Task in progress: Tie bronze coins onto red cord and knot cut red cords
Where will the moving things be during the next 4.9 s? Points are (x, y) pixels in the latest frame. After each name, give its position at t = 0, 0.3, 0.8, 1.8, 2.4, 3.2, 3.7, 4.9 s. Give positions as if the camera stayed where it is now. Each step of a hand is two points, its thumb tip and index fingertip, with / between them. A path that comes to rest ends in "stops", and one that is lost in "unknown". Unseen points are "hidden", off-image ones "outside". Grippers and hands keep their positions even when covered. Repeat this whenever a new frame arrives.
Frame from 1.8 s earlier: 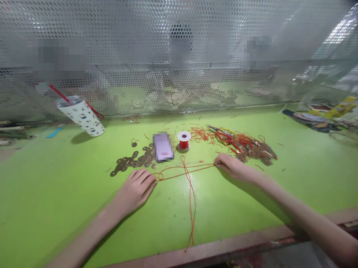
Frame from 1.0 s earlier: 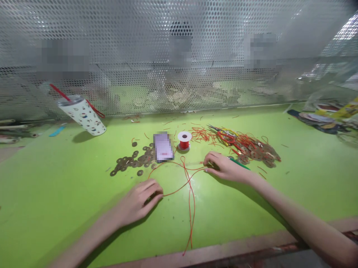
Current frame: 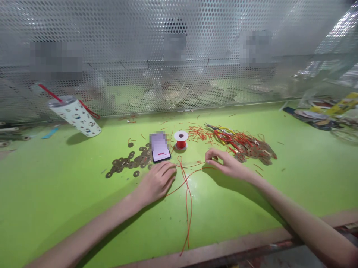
red cord folded with a top loop: (188, 192) (188, 192) (186, 183) (186, 188) (192, 197) (192, 196) (191, 196) (198, 201)
length of red cord: (179, 187) (151, 172) (151, 172) (150, 174) (150, 174) (151, 173) stops
left hand: (175, 177)/(178, 172) (181, 195)/(187, 194) (193, 197)/(195, 195) (190, 212)/(187, 213) (192, 189)/(191, 181) (195, 178)/(197, 173) (185, 198)/(190, 190) (192, 200)/(196, 196)
right hand: (208, 162)/(207, 164) (212, 174)/(206, 181) (205, 178)/(200, 181) (206, 177)/(200, 181) (203, 178)/(198, 176) (197, 171)/(196, 174) (196, 171)/(196, 176) (191, 180)/(192, 181)

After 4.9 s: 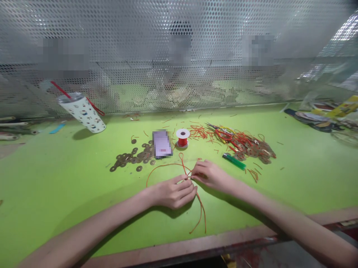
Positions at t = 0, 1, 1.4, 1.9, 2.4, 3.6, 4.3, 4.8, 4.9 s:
red cord folded with a top loop: (197, 197) (192, 190) (192, 190) (191, 190) (191, 190) (184, 183) stops
length of red cord: (155, 169) (153, 172) (153, 171) (153, 172) (192, 173) (188, 153) (191, 155) (182, 162) (182, 162)
left hand: (192, 195)/(196, 192) (181, 179)/(181, 176) (183, 182)/(186, 175) (182, 175)/(182, 176) (178, 174)/(178, 177) (187, 155)/(192, 153) (190, 156)/(192, 155) (188, 151)/(188, 152) (188, 152)/(188, 152)
right hand: (191, 176)/(192, 178) (192, 177)/(192, 178) (191, 177)/(190, 178) (189, 177)/(189, 179) (201, 166)/(202, 169) (190, 154)/(190, 154) (188, 159)/(188, 162) (186, 161)/(186, 164) (186, 161)/(186, 164)

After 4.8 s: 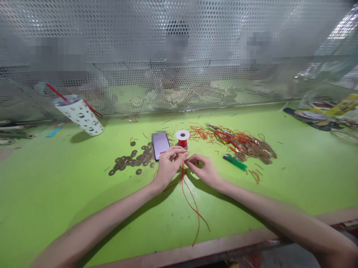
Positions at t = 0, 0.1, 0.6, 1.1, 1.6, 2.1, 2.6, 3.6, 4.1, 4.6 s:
red cord folded with a top loop: (185, 186) (185, 186) (184, 185) (184, 186) (190, 193) (191, 197) (193, 200) (192, 198) stops
length of red cord: (182, 164) (182, 164) (183, 164) (186, 162) (187, 165) (191, 164) (190, 169) (198, 171) (190, 164) (189, 167)
left hand: (188, 153)/(188, 154) (188, 154)/(188, 154) (188, 153)/(188, 154) (192, 155)/(192, 155) (196, 185)/(191, 156) (196, 192)/(193, 161) (196, 192)/(194, 166) (195, 192)/(203, 175) (195, 192)/(203, 179) (195, 192)/(203, 178)
right hand: (186, 163)/(186, 165) (186, 163)/(186, 166) (186, 164)/(185, 166) (188, 163)/(185, 165) (188, 162)/(187, 168) (192, 149)/(192, 157) (189, 172)/(190, 182) (207, 168)/(214, 173) (190, 147)/(193, 157) (190, 163)/(191, 162)

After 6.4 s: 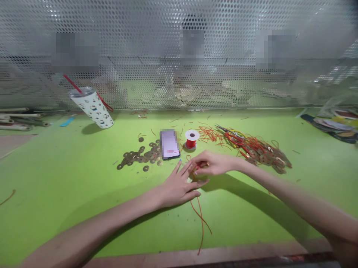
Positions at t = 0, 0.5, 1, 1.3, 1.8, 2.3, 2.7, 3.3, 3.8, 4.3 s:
red cord folded with a top loop: (197, 199) (197, 200) (194, 191) (193, 193) (194, 192) (192, 192) (194, 192) (194, 193) stops
length of red cord: (199, 167) (198, 168) (192, 170) (192, 169) (192, 172) (195, 168) (198, 177) (191, 196) (190, 194) (188, 193)
left hand: (202, 195)/(208, 182) (202, 195)/(208, 182) (202, 206)/(209, 178) (203, 212)/(205, 176) (200, 261)/(200, 195) (187, 181)/(187, 178) (190, 175)/(192, 171) (189, 178)/(190, 179) (185, 178)/(186, 180) (187, 174)/(188, 176)
right hand: (196, 174)/(197, 176) (197, 176)/(197, 176) (191, 165)/(194, 167) (191, 167)/(194, 168) (192, 168)/(195, 169) (199, 169)/(199, 167) (207, 186)/(203, 182) (197, 177)/(199, 179) (198, 176)/(197, 178) (192, 176)/(195, 176)

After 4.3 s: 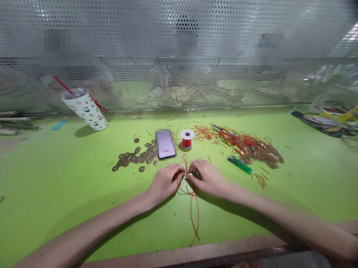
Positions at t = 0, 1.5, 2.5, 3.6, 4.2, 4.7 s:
red cord folded with a top loop: (193, 193) (190, 185) (189, 180) (190, 181) (190, 188) (190, 186)
length of red cord: (185, 192) (192, 178) (193, 179) (196, 183) stops
left hand: (183, 173)/(184, 175) (193, 158)/(188, 165) (190, 159)/(189, 162) (195, 164)/(191, 165) (198, 171)/(190, 172) (193, 163)/(191, 164)
right hand: (188, 175)/(191, 175) (192, 166)/(193, 162) (194, 165)/(192, 165) (195, 163)/(194, 164) (197, 160)/(197, 161) (197, 160)/(197, 161)

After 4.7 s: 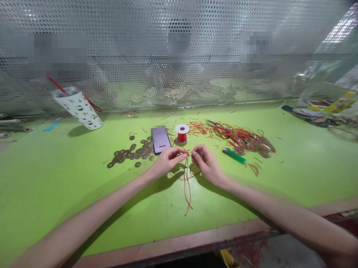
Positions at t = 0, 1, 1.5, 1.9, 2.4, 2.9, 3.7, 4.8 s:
red cord folded with a top loop: (186, 179) (186, 178) (186, 176) (186, 178) (185, 179) (185, 183) (185, 182) (183, 168)
length of red cord: (193, 176) (193, 173) (193, 173) (190, 173) (190, 155) (189, 155) (191, 170) (197, 169)
left hand: (189, 156)/(187, 158) (189, 156)/(186, 159) (187, 155)/(186, 158) (190, 157)/(188, 159) (190, 153)/(185, 156) (190, 153)/(185, 156) (190, 157)/(188, 157) (183, 148)/(180, 151)
right hand: (193, 153)/(193, 155) (193, 153)/(193, 155) (193, 153)/(194, 155) (185, 162)/(185, 163) (182, 167)/(186, 169) (180, 170)/(185, 173) (190, 154)/(187, 161) (183, 190)/(178, 191)

